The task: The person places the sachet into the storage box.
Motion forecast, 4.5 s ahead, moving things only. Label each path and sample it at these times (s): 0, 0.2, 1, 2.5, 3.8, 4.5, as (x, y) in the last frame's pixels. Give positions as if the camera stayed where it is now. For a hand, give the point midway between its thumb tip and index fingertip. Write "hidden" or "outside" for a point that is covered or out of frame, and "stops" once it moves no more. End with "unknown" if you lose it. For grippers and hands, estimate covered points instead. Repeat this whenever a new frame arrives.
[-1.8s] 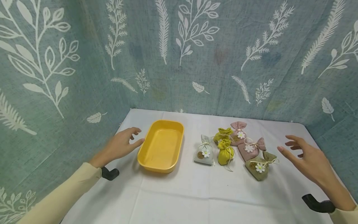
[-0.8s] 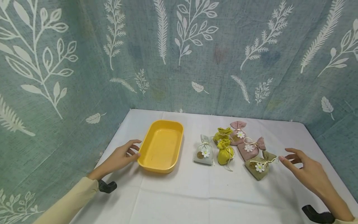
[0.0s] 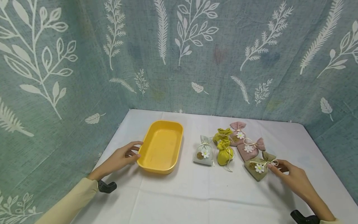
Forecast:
olive-brown sachet with white flower: (259, 167) (259, 167) (258, 167) (263, 155) (236, 140) (215, 136)
right hand: (265, 162) (264, 163) (257, 164) (261, 150) (233, 137) (211, 134)

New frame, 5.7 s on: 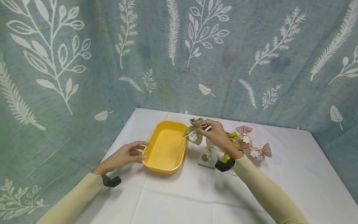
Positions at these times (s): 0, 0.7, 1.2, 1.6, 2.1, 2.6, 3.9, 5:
olive-brown sachet with white flower: (195, 133) (186, 130) (180, 126) (180, 124) (182, 125) (182, 127) stops
right hand: (190, 129) (181, 127) (174, 123) (173, 122) (174, 122) (178, 123) (222, 127) (254, 138)

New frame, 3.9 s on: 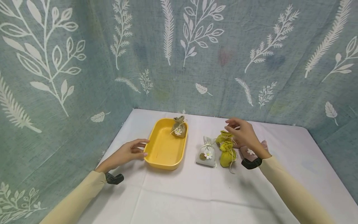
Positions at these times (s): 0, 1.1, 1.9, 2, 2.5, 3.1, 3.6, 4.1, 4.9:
pink sachet with white flower: (249, 153) (249, 153) (249, 153) (249, 153) (252, 153) (251, 152) (253, 151) (255, 149) (250, 143)
right hand: (219, 125) (250, 136) (256, 145) (255, 147) (251, 148) (250, 146) (253, 145) (254, 141) (248, 137)

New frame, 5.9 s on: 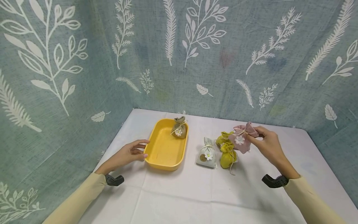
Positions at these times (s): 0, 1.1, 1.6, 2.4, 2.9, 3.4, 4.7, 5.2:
pink sachet with white flower: (242, 139) (225, 133) (217, 134) (203, 134) (196, 135) (189, 132) (174, 134) (176, 138)
right hand: (238, 133) (221, 128) (212, 128) (198, 128) (190, 130) (184, 127) (167, 129) (170, 132)

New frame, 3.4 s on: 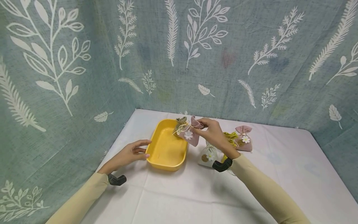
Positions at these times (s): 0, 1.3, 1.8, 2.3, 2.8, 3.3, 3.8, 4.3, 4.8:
pink sachet with white flower: (191, 133) (175, 134) (178, 138) stops
yellow sachet with white flower: (225, 158) (225, 158) (225, 158) (225, 158) (225, 158) (225, 158) (225, 158) (225, 158) (235, 159)
right hand: (185, 127) (168, 129) (172, 132) (176, 131) (197, 129) (214, 135) (224, 142) (226, 149) (224, 153)

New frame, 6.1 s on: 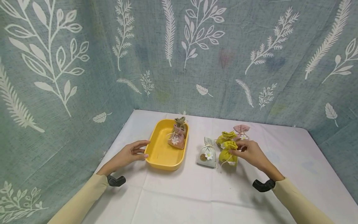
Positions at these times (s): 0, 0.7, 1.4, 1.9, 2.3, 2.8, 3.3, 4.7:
yellow sachet with white flower: (228, 154) (224, 148) (222, 142) (210, 138) (203, 136) (191, 137) (182, 137) (175, 145)
right hand: (224, 150) (223, 147) (216, 139) (205, 135) (195, 133) (182, 135) (176, 135) (168, 141)

